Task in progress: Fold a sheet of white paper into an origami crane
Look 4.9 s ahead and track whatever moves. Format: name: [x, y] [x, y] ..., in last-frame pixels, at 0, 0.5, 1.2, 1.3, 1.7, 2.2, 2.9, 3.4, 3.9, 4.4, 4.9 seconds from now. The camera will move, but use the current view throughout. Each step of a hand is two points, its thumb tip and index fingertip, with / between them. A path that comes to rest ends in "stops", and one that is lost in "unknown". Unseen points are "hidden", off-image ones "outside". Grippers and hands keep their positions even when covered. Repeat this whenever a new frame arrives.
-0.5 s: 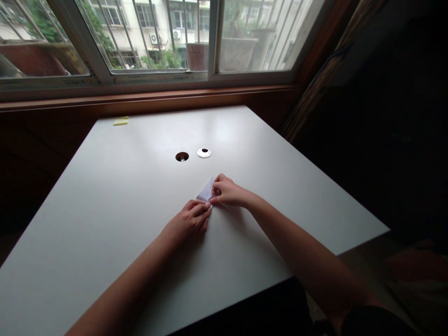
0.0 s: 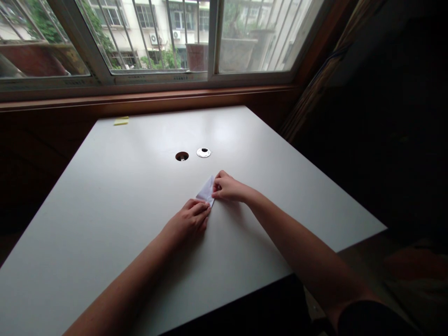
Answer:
left hand: [207, 219]/[216, 211] [207, 220]/[217, 209] [209, 220]/[215, 208] [209, 220]/[215, 208] [204, 223]/[213, 217] [203, 230]/[215, 227] [203, 231]/[218, 227] [202, 229]/[219, 226] [203, 231]/[219, 228] stops
right hand: [214, 196]/[215, 194] [218, 187]/[217, 184] [212, 197]/[214, 193] [212, 196]/[214, 192] [213, 194]/[213, 190] [215, 195]/[214, 190] [213, 192]/[212, 189] stops

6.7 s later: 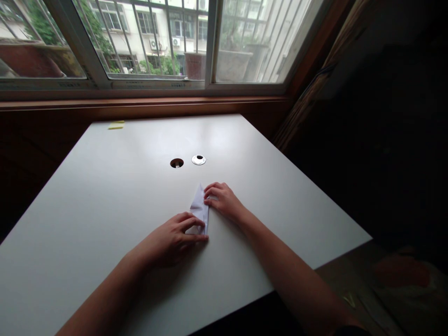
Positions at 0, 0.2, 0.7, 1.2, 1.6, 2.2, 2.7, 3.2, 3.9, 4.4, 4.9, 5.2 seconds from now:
left hand: [191, 243]/[210, 240] [191, 244]/[210, 240] [191, 245]/[210, 241] [191, 245]/[210, 241] [191, 246]/[210, 244] [186, 249]/[208, 254] [196, 243]/[210, 236] [194, 240]/[208, 236] [191, 244]/[209, 245] [191, 245]/[210, 249] [193, 246]/[211, 244] [197, 234]/[209, 221]

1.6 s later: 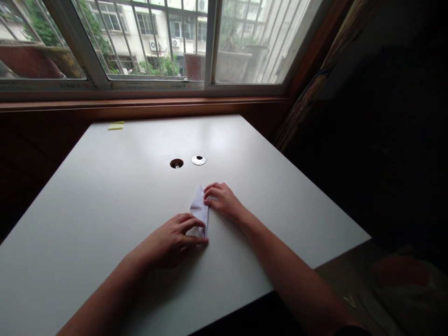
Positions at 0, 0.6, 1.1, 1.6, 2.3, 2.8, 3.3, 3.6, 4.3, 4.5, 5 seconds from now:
folded white paper: [199, 211] [200, 212] [200, 211] [200, 213] [201, 212] [202, 212] [202, 211] [202, 208] [195, 206] [187, 207] [181, 205]
left hand: [191, 246]/[210, 244] [186, 249]/[208, 254] [196, 243]/[210, 236] [194, 240]/[208, 236] [191, 244]/[209, 245] [191, 245]/[210, 249] [193, 246]/[211, 244] [197, 234]/[209, 221] [198, 230]/[204, 215] [194, 226]/[198, 212] [189, 218]/[191, 207]
right hand: [205, 201]/[205, 200] [205, 202]/[205, 200] [205, 201]/[205, 200] [205, 207]/[205, 203] [206, 204]/[207, 203] [206, 203]/[207, 201] [208, 197]/[208, 195] [207, 198]/[208, 195] [210, 197]/[209, 198] [208, 202]/[207, 203] [200, 219]/[196, 213]

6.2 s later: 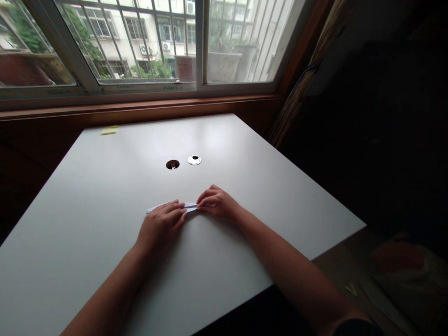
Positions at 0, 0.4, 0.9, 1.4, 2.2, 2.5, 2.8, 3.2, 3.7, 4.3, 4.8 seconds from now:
left hand: [184, 216]/[187, 214] [179, 218]/[185, 215] [181, 218]/[183, 217] [181, 214]/[183, 213] [181, 213]/[182, 214] [180, 212]/[182, 203] [179, 216]/[183, 215] [178, 214]/[178, 218] [184, 215]/[187, 214] [184, 210]/[183, 213] [181, 209]/[178, 211]

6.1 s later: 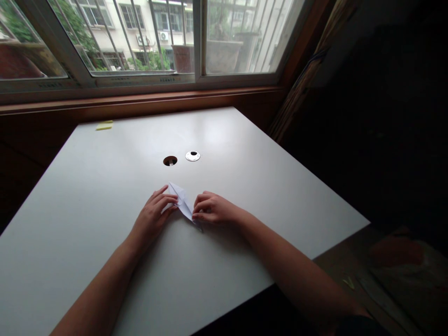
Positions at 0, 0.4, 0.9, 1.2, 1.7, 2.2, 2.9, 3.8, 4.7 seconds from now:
folded white paper: [183, 203] [183, 206] [184, 205] [186, 207] [189, 215] [190, 213] [184, 214] [184, 223] [193, 227]
left hand: [176, 208]/[178, 204] [175, 206]/[180, 200] [185, 216]/[178, 212] [181, 214]/[181, 209] [181, 215]/[182, 210] [180, 214]/[180, 212] [175, 214]/[172, 218] [165, 229]/[181, 221] [179, 262]/[193, 234]
right hand: [194, 218]/[193, 219] [192, 216]/[187, 213] [187, 216]/[191, 213] [192, 211]/[189, 208] [194, 207]/[194, 208] [197, 206]/[196, 205] [192, 216]/[193, 210] [196, 230]/[187, 217] [203, 220]/[192, 222]

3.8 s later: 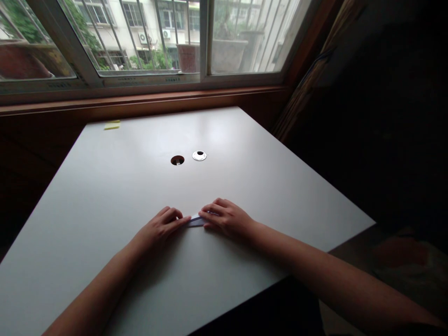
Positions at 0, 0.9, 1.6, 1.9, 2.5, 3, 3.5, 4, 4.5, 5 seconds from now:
folded white paper: [195, 220] [205, 224] [205, 221] [204, 224] [203, 224] [203, 225] [202, 225] [201, 224] [203, 223] [208, 219]
left hand: [178, 226]/[193, 218] [192, 257]/[205, 231] [197, 256]/[209, 236] [197, 254]/[209, 235] [194, 252]/[209, 240] [194, 253]/[211, 245] [196, 260]/[214, 251] [199, 262]/[217, 250] [198, 261]/[215, 248] [197, 253]/[210, 239]
right hand: [207, 227]/[199, 215] [213, 218]/[204, 219] [206, 214]/[204, 217] [200, 218]/[200, 217] [200, 217]/[195, 211] [200, 218]/[196, 212] [200, 218]/[197, 213] [200, 218]/[196, 213] [202, 218]/[196, 210] [208, 207]/[204, 198]

